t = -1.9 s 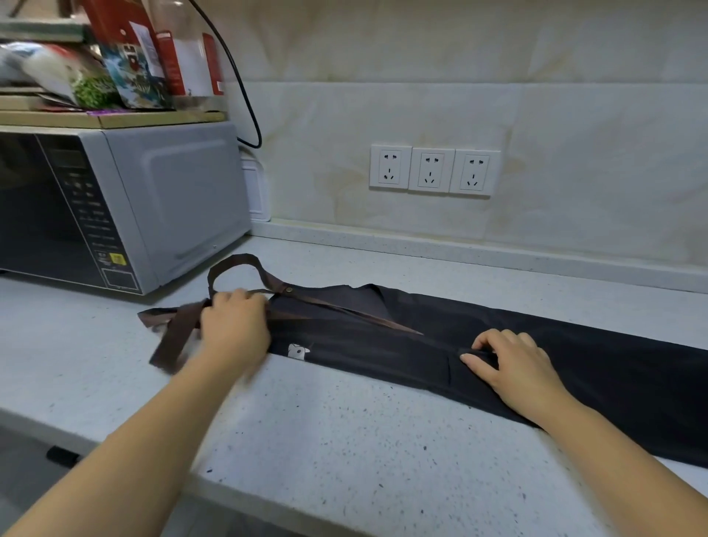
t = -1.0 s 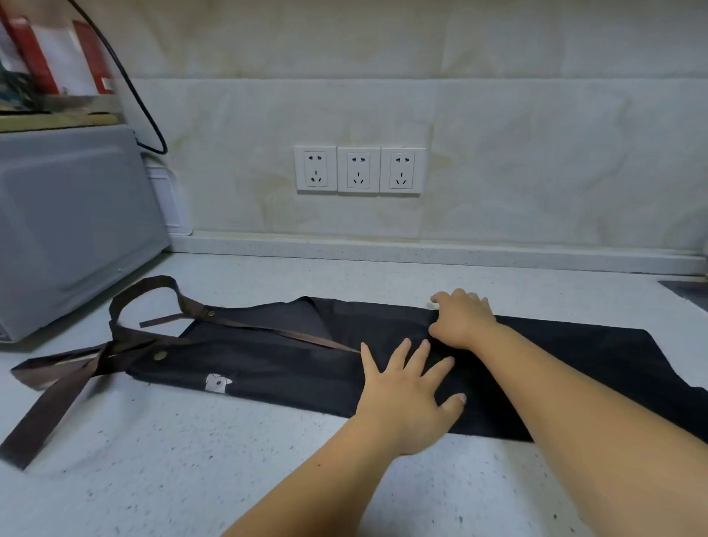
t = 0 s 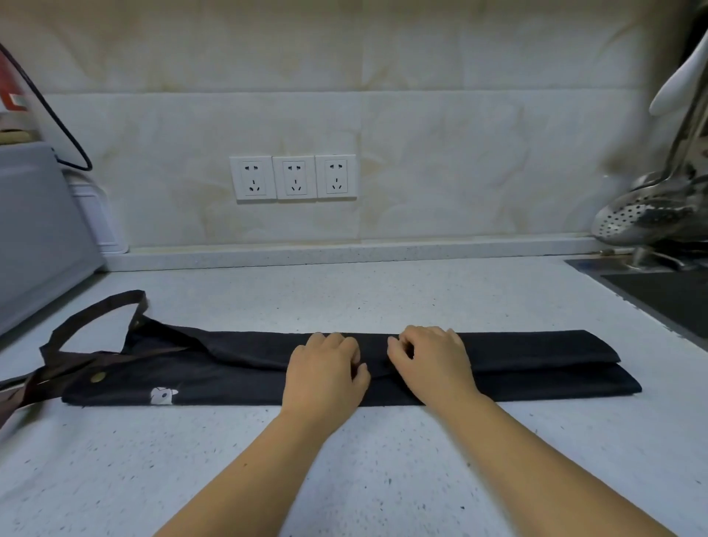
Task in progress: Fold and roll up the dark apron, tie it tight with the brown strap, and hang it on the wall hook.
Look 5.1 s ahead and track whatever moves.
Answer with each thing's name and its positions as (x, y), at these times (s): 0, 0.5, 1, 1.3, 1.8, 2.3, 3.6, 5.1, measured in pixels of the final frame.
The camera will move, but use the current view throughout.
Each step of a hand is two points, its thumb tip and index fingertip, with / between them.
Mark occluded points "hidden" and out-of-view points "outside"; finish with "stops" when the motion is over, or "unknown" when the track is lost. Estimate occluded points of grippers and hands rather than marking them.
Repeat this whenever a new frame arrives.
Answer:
dark apron with brown straps: (354, 368) (344, 374) (328, 373) (369, 370) (357, 370) (357, 369) (322, 369) (335, 368)
left hand: (366, 359)/(359, 358) (375, 364)/(369, 333) (380, 361)/(374, 331) (358, 356)/(350, 328) (216, 344)/(190, 330) (169, 347)/(149, 344) (585, 374)/(574, 352) (516, 313)/(512, 315)
right hand: (394, 343)/(399, 352) (493, 343)/(516, 323) (477, 336)/(494, 318) (389, 345)/(396, 321) (383, 344)/(389, 321) (381, 345)/(388, 321) (595, 364)/(622, 363) (540, 335)/(554, 344)

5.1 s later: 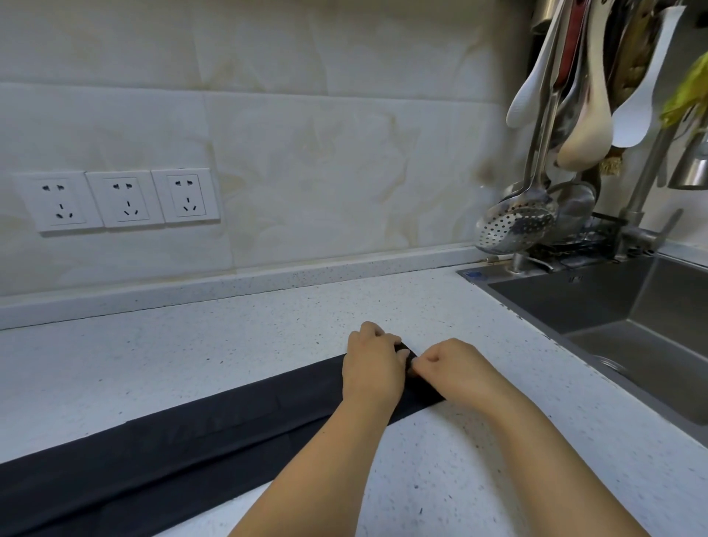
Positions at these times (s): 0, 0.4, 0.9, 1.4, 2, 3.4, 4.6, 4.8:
dark apron with brown straps: (166, 465) (159, 470) (153, 470) (154, 470) (148, 474) (132, 478) (94, 492) (84, 496)
left hand: (401, 342)/(399, 343) (396, 340)/(394, 341) (386, 339)/(387, 328) (375, 344)/(382, 339) (374, 343)/(379, 344) (365, 344)/(359, 330) (333, 382)/(345, 366) (313, 384)/(345, 369)
right hand: (422, 369)/(434, 381) (422, 380)/(421, 371) (415, 368)/(398, 369) (405, 362)/(408, 366) (398, 370)/(381, 373) (377, 373)/(388, 368) (351, 375)/(349, 362) (352, 372)/(341, 362)

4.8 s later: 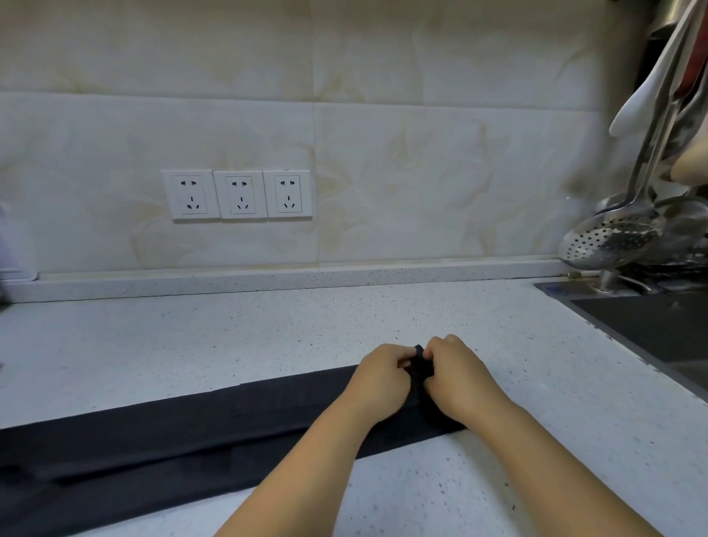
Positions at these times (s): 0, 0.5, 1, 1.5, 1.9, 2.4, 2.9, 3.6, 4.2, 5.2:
dark apron with brown straps: (210, 438) (204, 442) (203, 444) (206, 443) (204, 443) (198, 453) (194, 455) (216, 421) (207, 424) (195, 425)
left hand: (398, 375)/(427, 365) (412, 378)/(415, 356) (435, 413)/(422, 363) (436, 422)/(417, 354) (426, 418)/(409, 374) (422, 414)/(403, 372) (404, 400)/(383, 378) (402, 398)/(398, 370) (400, 402)/(401, 369) (410, 401)/(387, 356)
right hand: (435, 369)/(424, 358) (424, 364)/(430, 362) (418, 366)/(411, 369) (416, 365)/(418, 379) (399, 372)/(406, 369) (388, 365)/(386, 364) (385, 377)/(383, 363) (409, 359)/(406, 349) (394, 376)/(396, 362) (385, 376)/(397, 374)

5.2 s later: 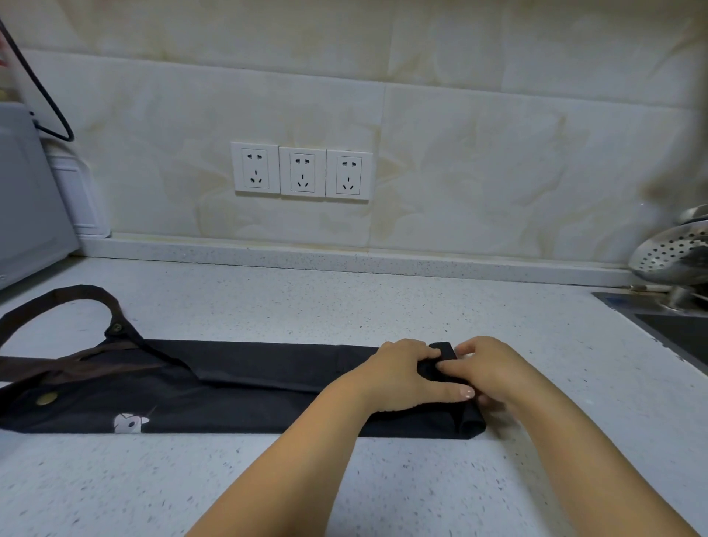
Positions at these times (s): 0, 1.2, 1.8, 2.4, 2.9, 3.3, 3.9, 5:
dark apron with brown straps: (254, 387) (257, 398) (256, 400) (281, 396) (280, 390) (276, 396) (272, 402) (252, 402)
left hand: (471, 393)/(442, 347) (459, 395)/(433, 357) (408, 391)/(404, 397) (427, 414)/(419, 382) (396, 401)/(400, 367) (380, 374)/(391, 380) (408, 393)/(399, 371) (432, 405)/(393, 342)
right hand: (439, 367)/(451, 366) (434, 358)/(437, 366) (423, 360)/(429, 343) (439, 362)/(452, 342) (439, 360)/(439, 349) (445, 361)/(437, 348) (428, 364)/(436, 342) (387, 373)/(400, 368)

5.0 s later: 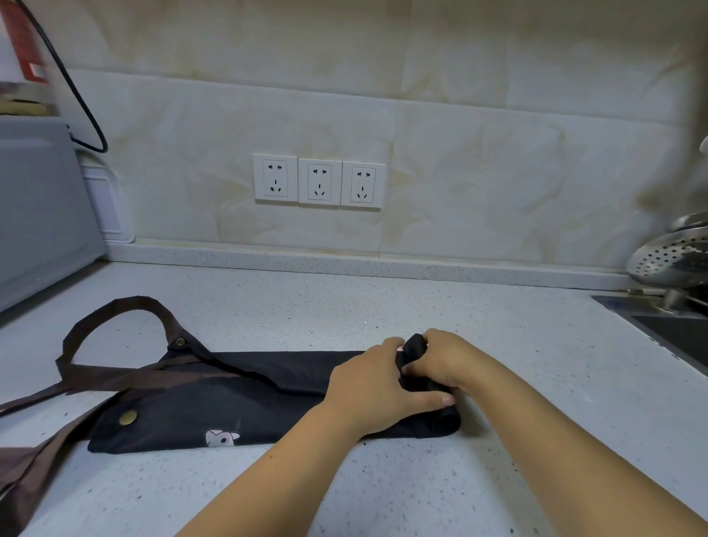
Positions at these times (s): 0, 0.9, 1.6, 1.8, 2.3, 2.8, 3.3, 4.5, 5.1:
dark apron with brown straps: (282, 396) (269, 398) (299, 363) (321, 358) (308, 373) (312, 383) (309, 379) (327, 386) (331, 395)
left hand: (451, 395)/(411, 340) (424, 395)/(404, 342) (432, 416)/(405, 352) (416, 428)/(396, 388) (348, 449)/(338, 420) (301, 396)/(289, 427) (303, 406)/(291, 407) (314, 371)/(308, 391) (319, 375)/(306, 406)
right hand: (405, 369)/(416, 365) (387, 373)/(386, 359) (398, 383)/(409, 386) (393, 390)/(423, 373) (337, 435)/(365, 433) (311, 456)/(337, 434) (325, 426)/(347, 410) (334, 413)/(333, 400) (329, 438)/(342, 426)

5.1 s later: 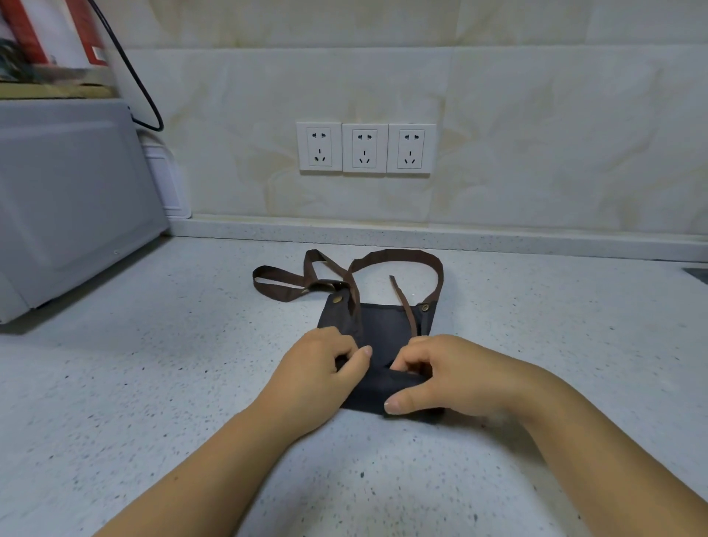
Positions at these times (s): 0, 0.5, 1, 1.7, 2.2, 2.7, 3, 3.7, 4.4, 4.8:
dark apron with brown straps: (381, 363) (384, 379) (384, 379) (387, 380) (387, 373) (387, 369) (389, 371) (384, 381) stops
left hand: (369, 344)/(355, 373) (362, 372)/(366, 385) (383, 392)/(382, 349) (381, 390)/(373, 355) (378, 386)/(369, 356) (387, 389)/(339, 320) (383, 388)/(354, 337) (385, 391)/(374, 361) (383, 389)/(367, 353) (383, 388)/(368, 353)
right hand: (379, 405)/(392, 394) (364, 328)/(378, 344) (350, 336)/(365, 341) (356, 340)/(351, 331) (376, 305)/(375, 309) (408, 291)/(409, 283) (423, 270)/(416, 257) (352, 335)/(366, 328) (360, 339)/(365, 335) (360, 336)/(357, 331)

